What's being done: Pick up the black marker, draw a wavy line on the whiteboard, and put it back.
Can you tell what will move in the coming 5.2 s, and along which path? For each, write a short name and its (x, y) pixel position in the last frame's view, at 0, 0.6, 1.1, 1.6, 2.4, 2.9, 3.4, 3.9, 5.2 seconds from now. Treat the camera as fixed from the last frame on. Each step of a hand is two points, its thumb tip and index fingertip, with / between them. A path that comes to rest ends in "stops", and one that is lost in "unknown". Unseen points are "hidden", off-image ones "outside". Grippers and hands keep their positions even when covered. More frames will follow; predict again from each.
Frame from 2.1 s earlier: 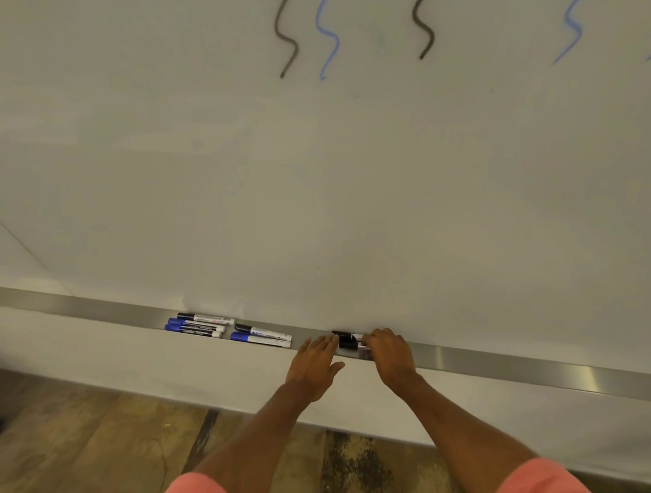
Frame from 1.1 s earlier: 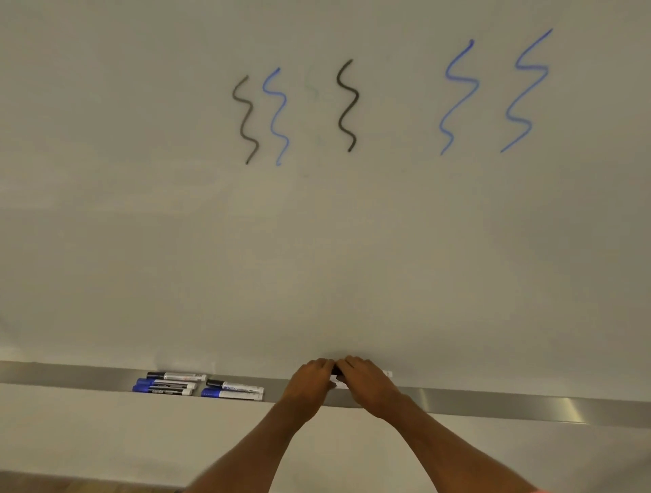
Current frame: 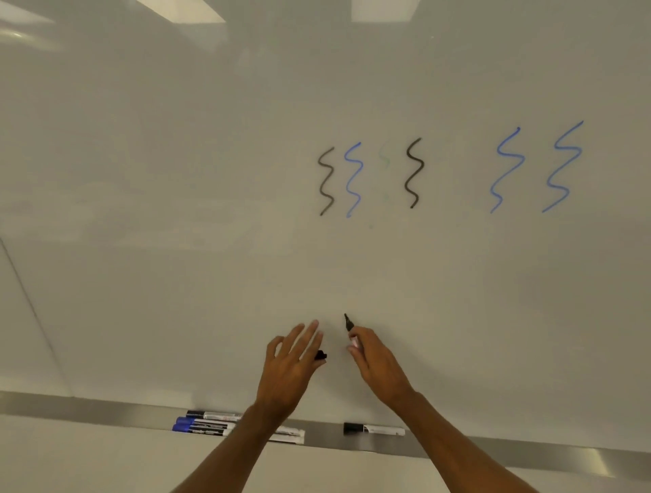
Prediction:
black marker with red-printed label: (355, 340) (318, 233) (322, 200) (311, 238) (345, 316) (379, 401) (385, 420) (396, 418) (305, 425)
left hand: (323, 359)/(320, 336) (263, 201)/(255, 171) (269, 193)/(261, 161) (270, 194)/(261, 163) (305, 332)/(302, 311) (332, 407)/(336, 398) (367, 427)/(370, 421) (370, 422)/(369, 420) (284, 435)/(286, 416)
right hand: (350, 344)/(346, 337) (292, 214)/(303, 205) (311, 175)/(318, 166) (304, 210)/(305, 206) (339, 318)/(332, 307) (374, 402)/(365, 392) (387, 420)/(377, 411) (391, 420)/(382, 414) (320, 434)/(305, 421)

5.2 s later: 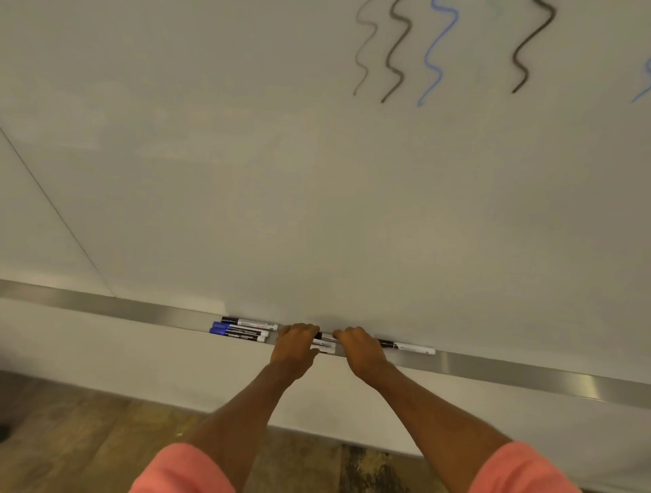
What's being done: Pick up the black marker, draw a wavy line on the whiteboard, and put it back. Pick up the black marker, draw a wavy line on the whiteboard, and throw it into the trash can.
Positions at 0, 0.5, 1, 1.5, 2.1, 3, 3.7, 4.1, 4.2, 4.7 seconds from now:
black marker with red-printed label: (337, 337) (314, 330) stops
black marker with white barrel: (407, 347) (407, 347) (407, 347) (403, 347) (401, 353) (431, 332) (382, 237) (342, 135) (367, 117) (361, 87)
left hand: (318, 345)/(319, 329) (305, 335)/(310, 319) (325, 344)/(327, 327) (372, 353)/(371, 334) (376, 354)/(378, 336) (395, 325)/(403, 319) (346, 239)/(346, 226) (296, 123)/(296, 82) (291, 88)/(293, 39) (299, 45)/outside
right hand: (352, 347)/(337, 334) (326, 340)/(318, 323) (345, 366)/(338, 346) (398, 368)/(391, 350) (393, 354)/(383, 343) (414, 329)/(405, 315) (375, 231)/(363, 225) (335, 106)/(344, 91) (334, 59)/(346, 68) (342, 34)/(353, 36)

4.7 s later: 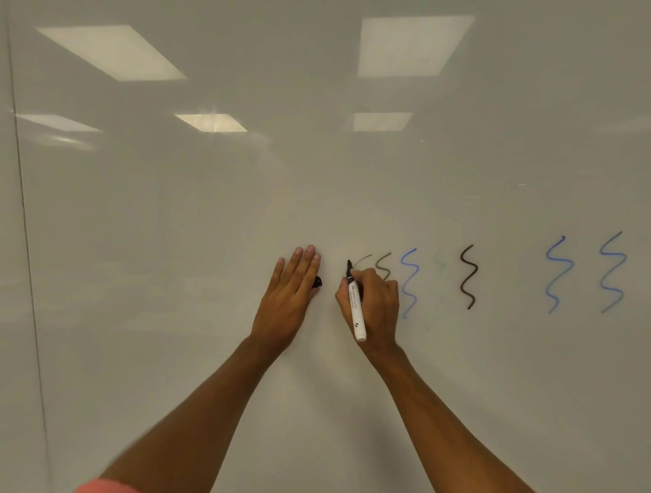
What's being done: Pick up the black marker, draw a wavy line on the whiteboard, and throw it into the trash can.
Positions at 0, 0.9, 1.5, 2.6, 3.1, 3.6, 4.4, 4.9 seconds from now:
black marker with white barrel: (356, 303) (356, 363) (412, 461) outside outside outside outside outside
left hand: (313, 284)/(310, 254) (314, 285)/(311, 257) (368, 480)/(367, 444) outside outside outside outside outside
right hand: (344, 280)/(352, 281) (349, 340)/(345, 332) (396, 475)/(387, 460) outside outside outside outside outside

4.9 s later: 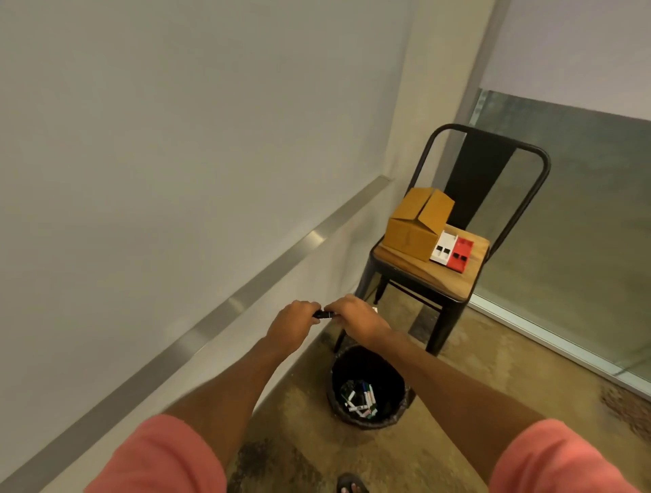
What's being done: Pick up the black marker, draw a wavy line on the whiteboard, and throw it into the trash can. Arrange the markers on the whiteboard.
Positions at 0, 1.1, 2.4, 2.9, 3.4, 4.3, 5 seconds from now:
black marker with white barrel: (343, 313) (376, 312) hidden hidden hidden hidden hidden
left hand: (316, 317)/(316, 317) (359, 309)/(358, 306) (364, 365)/(356, 349) (351, 338)/(337, 325) (302, 320)/(284, 300) (42, 434)/outside outside
right hand: (334, 315)/(325, 312) (380, 318)/(371, 308) (368, 367)/(370, 350) (352, 338)/(355, 318) (299, 322)/(305, 291) (25, 456)/(57, 378) outside

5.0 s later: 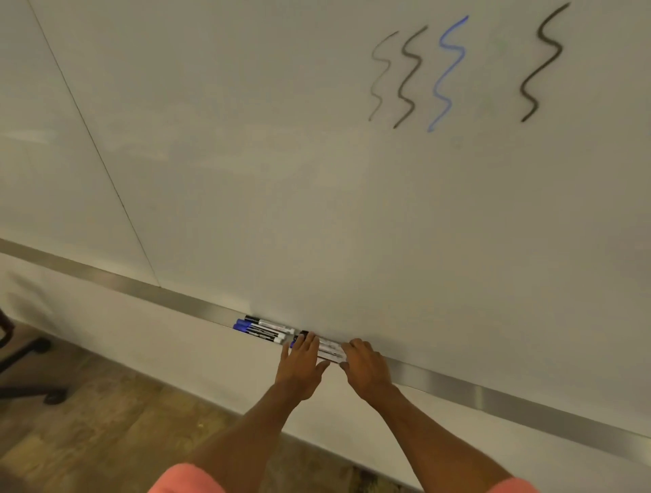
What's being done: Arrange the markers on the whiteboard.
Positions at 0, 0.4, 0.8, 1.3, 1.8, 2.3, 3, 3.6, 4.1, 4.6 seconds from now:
blue marker with white barrel: (318, 353) (318, 353) (318, 353) (318, 350) (270, 337) (237, 343) stops
blue marker with black label: (257, 333) (257, 333) (257, 333) (257, 333) (256, 332) (256, 331) (248, 330) (230, 336) stops
left hand: (326, 355)/(314, 331) (308, 357)/(303, 332) (303, 355)/(303, 332) (297, 345)/(287, 325) (263, 326)/(269, 325) (227, 329)/(234, 330) (231, 330)/(236, 331) (229, 332)/(231, 333) stops
right hand: (341, 361)/(343, 345) (331, 362)/(325, 346) (333, 356)/(329, 346) (329, 350)/(325, 341) (274, 341)/(273, 333) (270, 338)/(271, 332) (265, 336)/(264, 331) (267, 332)/(267, 325) (264, 332)/(269, 329) (268, 334)/(271, 329)

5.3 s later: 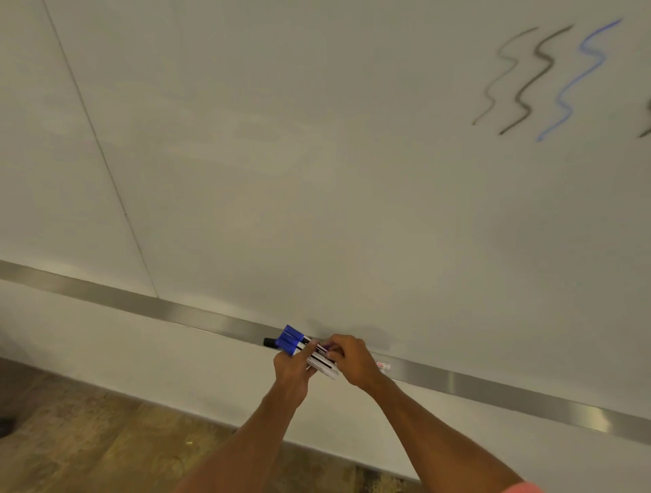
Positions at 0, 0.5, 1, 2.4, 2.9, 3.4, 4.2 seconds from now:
blue marker with white barrel: (307, 360) (386, 358) (450, 379) (463, 394) (461, 393) (456, 393) (456, 393)
blue marker with black label: (310, 353) (390, 352) (451, 371) (463, 387) (461, 388) (456, 386) (456, 386)
blue marker with black label: (313, 346) (390, 345) (447, 365) (461, 380) stops
left hand: (318, 346)/(313, 343) (395, 343)/(390, 340) (423, 349)/(422, 345) (464, 384)/(461, 379) (458, 389)/(460, 377) (420, 373)/(413, 354) (348, 368)/(339, 344)
right hand: (332, 351)/(327, 348) (415, 354)/(410, 349) (476, 377)/(473, 372) (497, 400)/(486, 385) (494, 394)/(488, 384) (437, 370)/(434, 358) (369, 366)/(361, 353)

